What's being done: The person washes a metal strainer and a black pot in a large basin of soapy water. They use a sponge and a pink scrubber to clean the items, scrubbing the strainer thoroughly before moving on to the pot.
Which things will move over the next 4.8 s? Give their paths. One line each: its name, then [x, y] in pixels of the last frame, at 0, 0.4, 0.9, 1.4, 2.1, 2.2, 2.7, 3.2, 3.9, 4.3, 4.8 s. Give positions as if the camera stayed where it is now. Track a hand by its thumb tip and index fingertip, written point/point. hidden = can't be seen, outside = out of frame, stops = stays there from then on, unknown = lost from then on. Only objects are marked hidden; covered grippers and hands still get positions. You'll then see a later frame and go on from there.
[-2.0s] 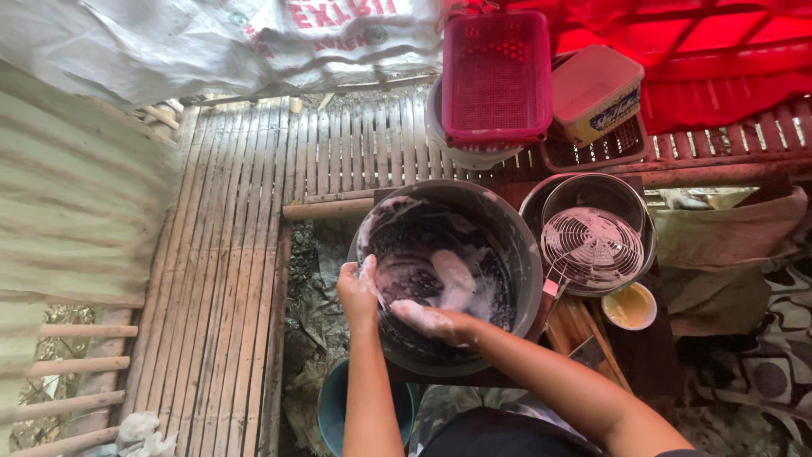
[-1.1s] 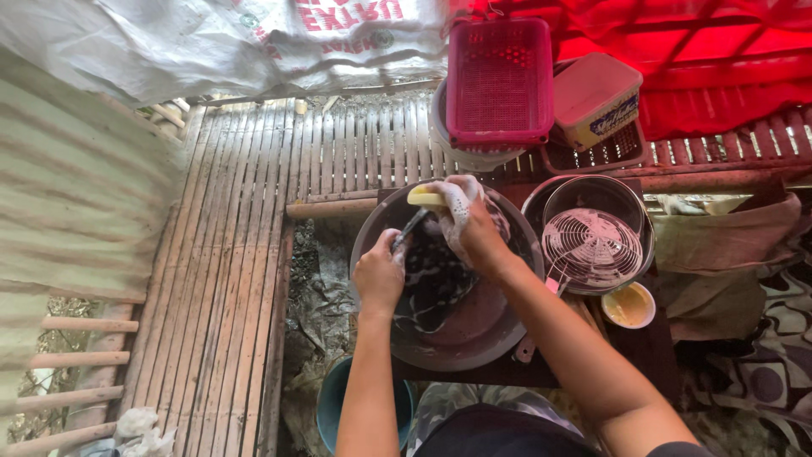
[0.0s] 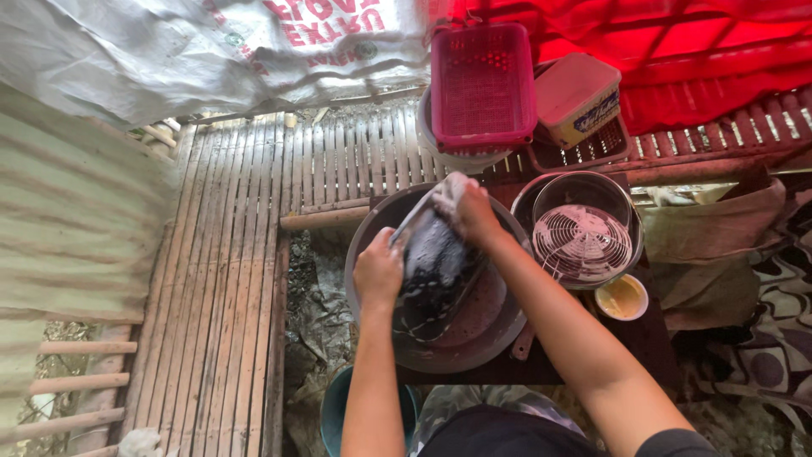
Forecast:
black pot: [439, 267] [435, 261] [431, 266] [431, 266] [419, 264] [417, 268] [425, 264] [435, 264] [431, 270] [425, 263] [429, 261]
soapy yellow sponge: [448, 193] [396, 248] [428, 212] [451, 192] [442, 190] [431, 203] [447, 185] [408, 230] [428, 212] [443, 202] [461, 190]
left hand: [398, 244]/[394, 236] [371, 270]/[369, 268] [381, 245]/[373, 235] [382, 258]/[378, 257] [360, 270]/[359, 262] [364, 263]/[362, 258] [368, 272]/[367, 262] [383, 241]/[383, 229] [378, 254]/[382, 245] [376, 262]/[375, 261] [378, 254]/[377, 251]
right hand: [433, 207]/[441, 194] [400, 266]/[387, 248] [417, 229]/[428, 208] [441, 193]/[441, 192] [429, 194]/[441, 191] [412, 209]/[427, 203] [441, 185]/[441, 183] [404, 237]/[408, 224] [416, 228]/[411, 221] [434, 210]/[429, 205] [453, 185]/[444, 185]

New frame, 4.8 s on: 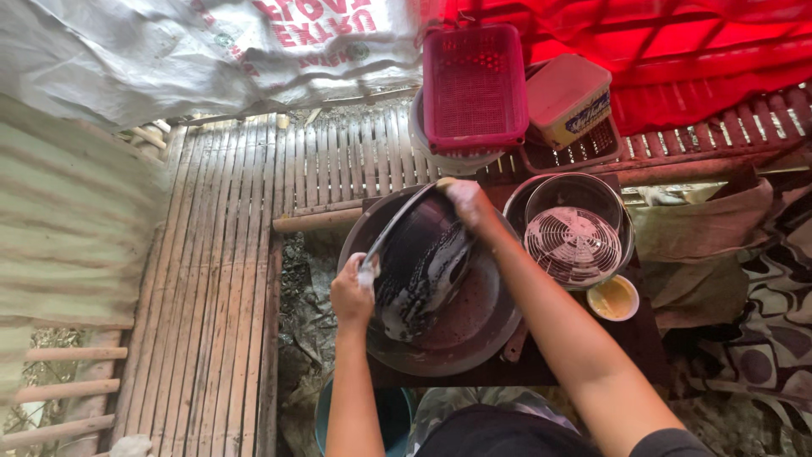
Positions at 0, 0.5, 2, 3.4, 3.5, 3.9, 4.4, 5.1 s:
black pot: [422, 264] [425, 273] [404, 269] [407, 271] [407, 272] [415, 270] [419, 272] [425, 275]
soapy yellow sponge: [454, 192] [431, 218] [454, 207] [482, 273] [484, 255] [415, 237] [390, 252] [388, 241]
left hand: [371, 258]/[370, 254] [395, 246]/[392, 240] [336, 273]/[337, 279] [343, 277]/[330, 264] [347, 254]/[334, 246] [359, 239]/[352, 246] [358, 270]/[356, 275] [363, 236]/[361, 228]
right hand: [446, 186]/[436, 187] [418, 227]/[414, 222] [459, 202]/[450, 194] [465, 281]/[469, 278] [473, 258]/[478, 253] [409, 252]/[414, 237] [384, 265]/[382, 240] [384, 259]/[378, 239]

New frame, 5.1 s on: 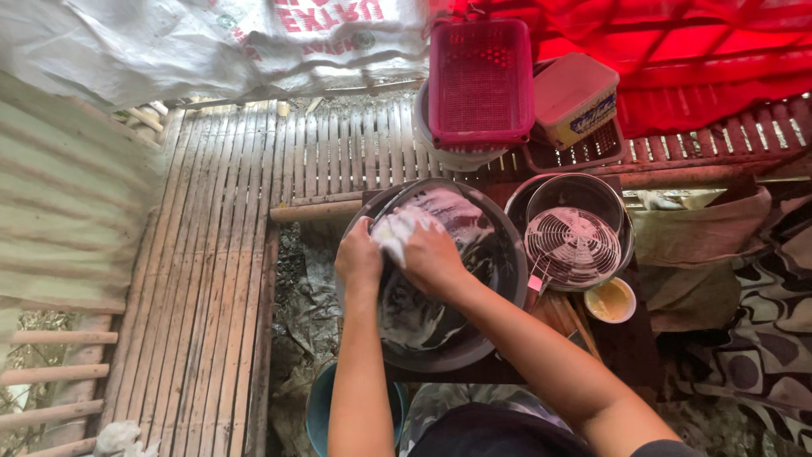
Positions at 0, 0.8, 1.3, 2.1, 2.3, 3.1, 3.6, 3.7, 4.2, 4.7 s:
soapy yellow sponge: [395, 232] [412, 243] [460, 248] [445, 272] [398, 263] [447, 221] [461, 194] [474, 192] [427, 218] [436, 235]
left hand: [370, 227]/[368, 219] [353, 254]/[349, 263] [346, 259]/[348, 273] [349, 263]/[350, 277] [349, 264]/[351, 278] [385, 208]/[370, 208] [381, 242]/[371, 243] [376, 249]/[367, 250] [383, 223]/[376, 228] [351, 260]/[355, 275]
right hand: [390, 250]/[384, 230] [400, 248]/[410, 228] [456, 248]/[448, 241] [442, 268]/[436, 257] [392, 278]/[389, 262] [442, 223]/[436, 215] [449, 193]/[460, 200] [459, 187]/[479, 190] [416, 222]/[408, 211] [438, 242]/[427, 228]

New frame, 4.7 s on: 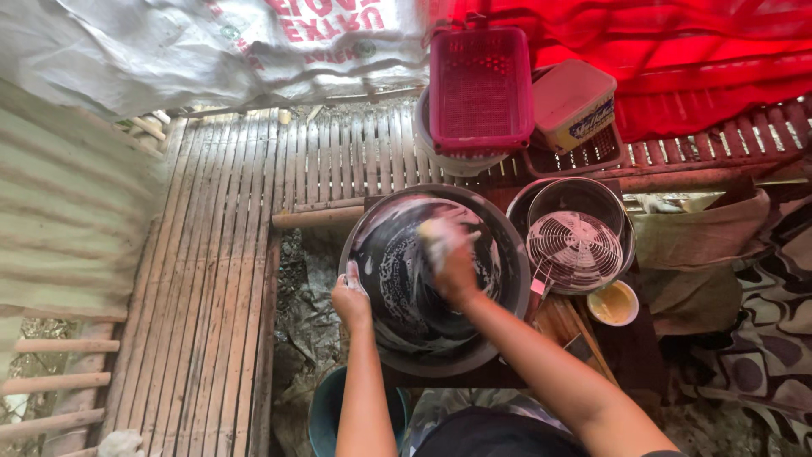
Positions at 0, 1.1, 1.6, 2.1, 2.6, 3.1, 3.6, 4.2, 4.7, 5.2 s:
black pot: [421, 273] [420, 272] [395, 249] [402, 233] [379, 246] [407, 268] [411, 271] stops
soapy yellow sponge: [436, 236] [436, 225] [444, 266] [450, 299] [455, 327] hidden hidden hidden hidden hidden
pink scrubber: hidden hidden hidden hidden hidden [485, 229] [472, 223] [474, 226] [430, 237] [441, 276]
left hand: [351, 262]/[355, 278] [345, 263]/[352, 282] [324, 255]/[318, 264] [308, 256]/[325, 269] [290, 275]/[303, 286] [335, 279]/[336, 282] [341, 256]/[335, 268] [341, 257]/[340, 275] [344, 253]/[341, 267] [343, 256]/[345, 275]
right hand: [438, 244]/[427, 230] [437, 237]/[430, 225] [469, 283]/[472, 269] [419, 286]/[420, 274] [431, 275]/[437, 266] [475, 233]/[478, 232] [456, 241]/[464, 233] [463, 230]/[462, 215] [432, 255]/[435, 234] [445, 295]/[446, 275]

